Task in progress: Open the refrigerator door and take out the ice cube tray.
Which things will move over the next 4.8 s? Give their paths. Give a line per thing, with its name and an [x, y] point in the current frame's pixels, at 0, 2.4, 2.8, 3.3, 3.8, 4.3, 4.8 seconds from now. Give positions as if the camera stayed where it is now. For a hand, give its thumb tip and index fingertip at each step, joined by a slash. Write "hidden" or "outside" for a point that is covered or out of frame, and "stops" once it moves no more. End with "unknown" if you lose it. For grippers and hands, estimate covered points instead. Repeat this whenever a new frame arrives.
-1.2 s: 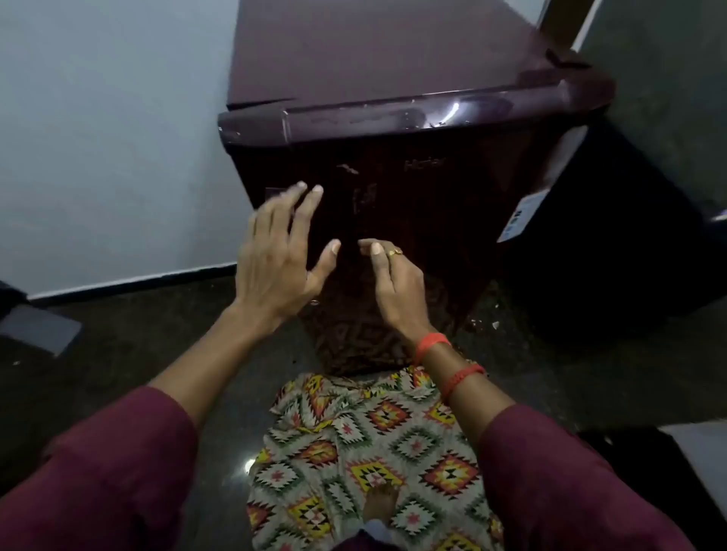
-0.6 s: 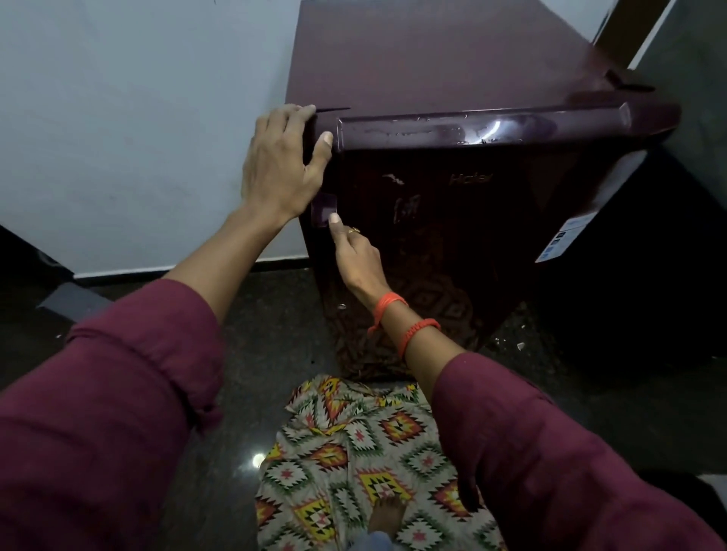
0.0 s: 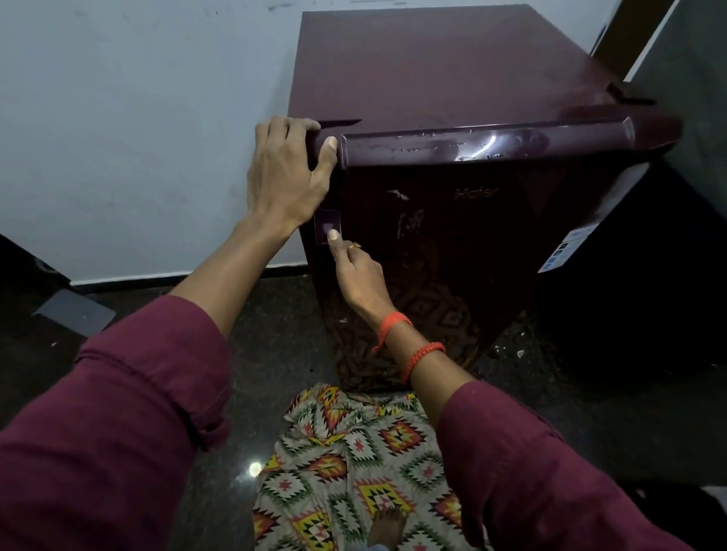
maroon refrigerator door: [454, 239] outside outside outside outside outside outside
left hand: [329, 140]/[312, 128] outside outside outside outside [698, 432]/[693, 370] [595, 390]/[580, 332]
right hand: [333, 230]/[325, 260] outside outside outside outside outside outside

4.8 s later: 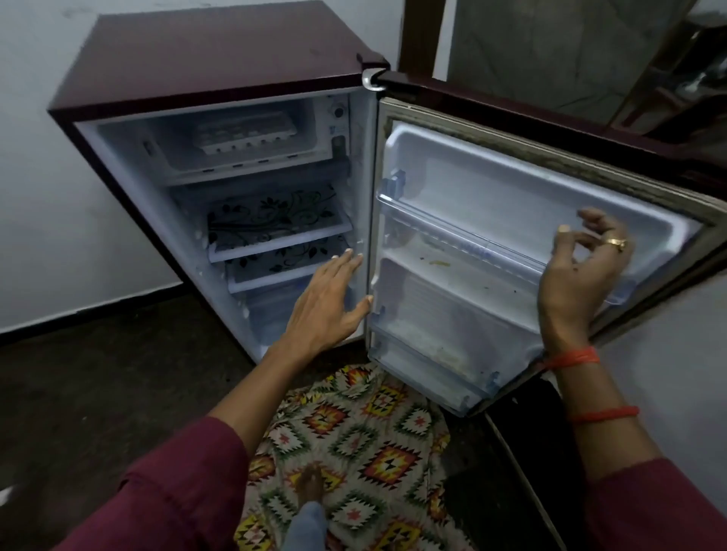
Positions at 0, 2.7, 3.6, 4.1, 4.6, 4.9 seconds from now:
white ice cube tray: [245, 132] [247, 142] [280, 195] [330, 260] [445, 341] [568, 435]
left hand: [371, 296]/[359, 254] [201, 154]/[193, 146] [234, 214]/[219, 198] [280, 269]/[269, 251] [380, 326]/[376, 302] [479, 379]/[480, 352]
right hand: [563, 232]/[577, 216] [299, 141]/[305, 142] [346, 217]/[345, 209] [385, 297]/[394, 290] [496, 405]/[508, 399] [618, 539]/[636, 538]

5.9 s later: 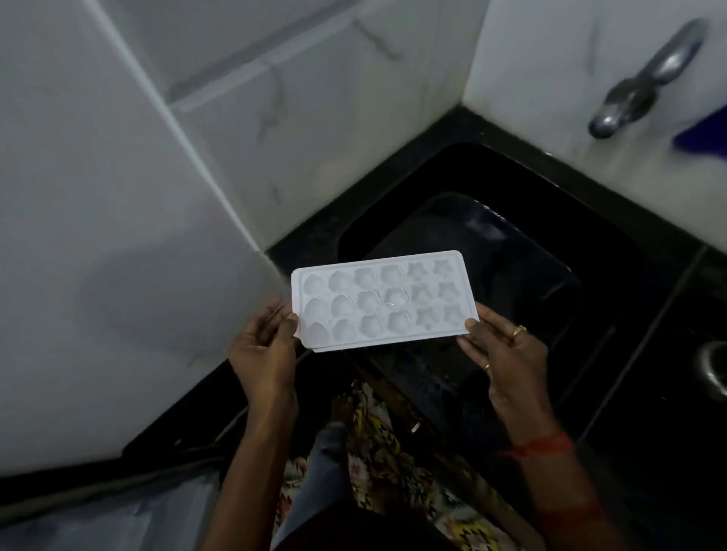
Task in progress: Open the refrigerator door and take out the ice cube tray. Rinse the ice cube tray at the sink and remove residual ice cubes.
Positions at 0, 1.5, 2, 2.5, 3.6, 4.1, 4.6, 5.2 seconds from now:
white ice cube tray: [384, 300] [477, 261] [490, 260] [493, 254] [486, 216] [489, 208] [491, 204] [498, 200]
left hand: [292, 315]/[281, 298] [418, 231]/[420, 233] [437, 211]/[437, 223] [443, 198]/[444, 213] [444, 169]/[446, 185] [443, 165]/[447, 179] [442, 161]/[446, 177] [451, 162]/[455, 177]
right hand: [467, 323]/[473, 309] [537, 288]/[546, 288] [567, 271]/[567, 283] [571, 265]/[563, 286] [607, 184]/[598, 193] [604, 118]/[603, 119] [600, 123]/[603, 129] [600, 130]/[601, 132]

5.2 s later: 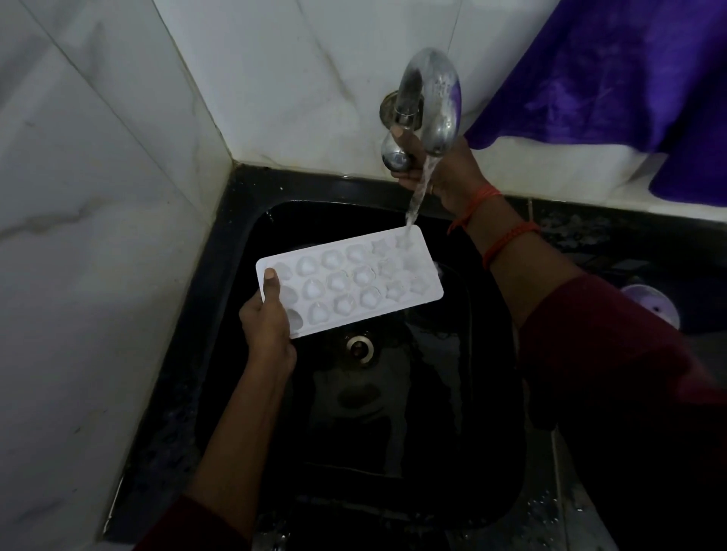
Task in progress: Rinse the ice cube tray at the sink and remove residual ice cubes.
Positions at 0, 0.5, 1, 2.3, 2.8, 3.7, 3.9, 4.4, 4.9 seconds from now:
white ice cube tray: [350, 281] [385, 277] [418, 274] [426, 251] [401, 249] [360, 291] [346, 288] [337, 298] [340, 340]
left hand: [273, 269]/[288, 280] [314, 258]/[328, 272] [348, 253]/[361, 272] [367, 229]/[376, 251] [338, 231]/[349, 248] [289, 278]/[305, 293] [274, 281]/[289, 293] [263, 290]/[281, 303] [262, 327]/[279, 338]
right hand: [402, 153]/[403, 154] [397, 149]/[404, 154] [400, 138]/[406, 154] [399, 144]/[410, 154] [397, 142]/[408, 155] [399, 143]/[394, 157] [402, 145]/[390, 155] [408, 142]/[392, 154] [410, 252]/[404, 253]

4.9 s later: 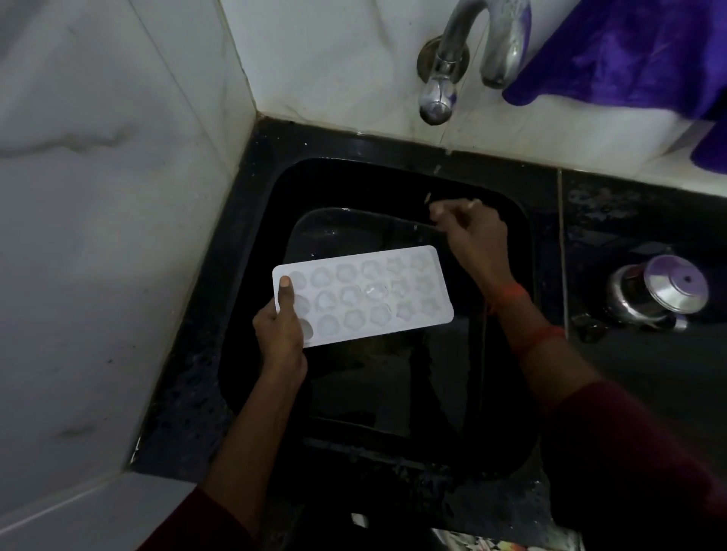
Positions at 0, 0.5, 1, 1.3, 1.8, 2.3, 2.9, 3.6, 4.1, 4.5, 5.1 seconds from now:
white ice cube tray: [363, 295] [364, 336] [360, 349] [358, 352] [363, 352] [361, 349] [361, 343] [359, 337] stops
left hand: [287, 277]/[303, 290] [285, 310]/[301, 324] [279, 321]/[295, 331] [277, 322]/[295, 337] [281, 321]/[297, 335] [280, 321]/[299, 337] [278, 312]/[296, 332] [275, 307]/[293, 327] [275, 305]/[293, 324] [279, 304]/[297, 322] [278, 302]/[297, 318]
right hand: [441, 210]/[433, 212] [426, 334]/[423, 310] [423, 346]/[420, 322] [424, 343]/[420, 320] [426, 343]/[428, 320] [426, 336]/[427, 311] [424, 334]/[429, 307] [427, 332]/[432, 314] [426, 325]/[426, 303] [412, 349]/[433, 322] [411, 350]/[430, 329]

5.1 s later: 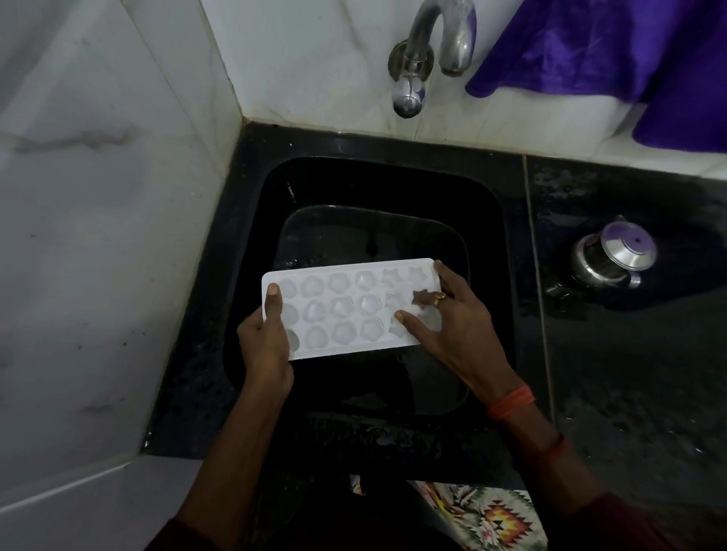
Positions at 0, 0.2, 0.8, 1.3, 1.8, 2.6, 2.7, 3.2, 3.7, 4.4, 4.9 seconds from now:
left hand: [276, 284]/[295, 299] [276, 284]/[295, 300] [272, 284]/[291, 300] [273, 282]/[293, 300] [274, 284]/[292, 299] [275, 282]/[293, 303] [276, 283]/[293, 299] [281, 281]/[297, 301] [282, 280]/[300, 301] [286, 272]/[302, 293] [287, 271]/[303, 293]
right hand: [401, 319]/[417, 302] [403, 319]/[418, 299] [395, 328]/[413, 306] [396, 327]/[413, 308] [393, 329]/[416, 312] [396, 326]/[415, 301] [396, 326]/[414, 301] [398, 324]/[416, 300] [401, 357]/[426, 321] [405, 347]/[427, 326] [406, 344]/[428, 329]

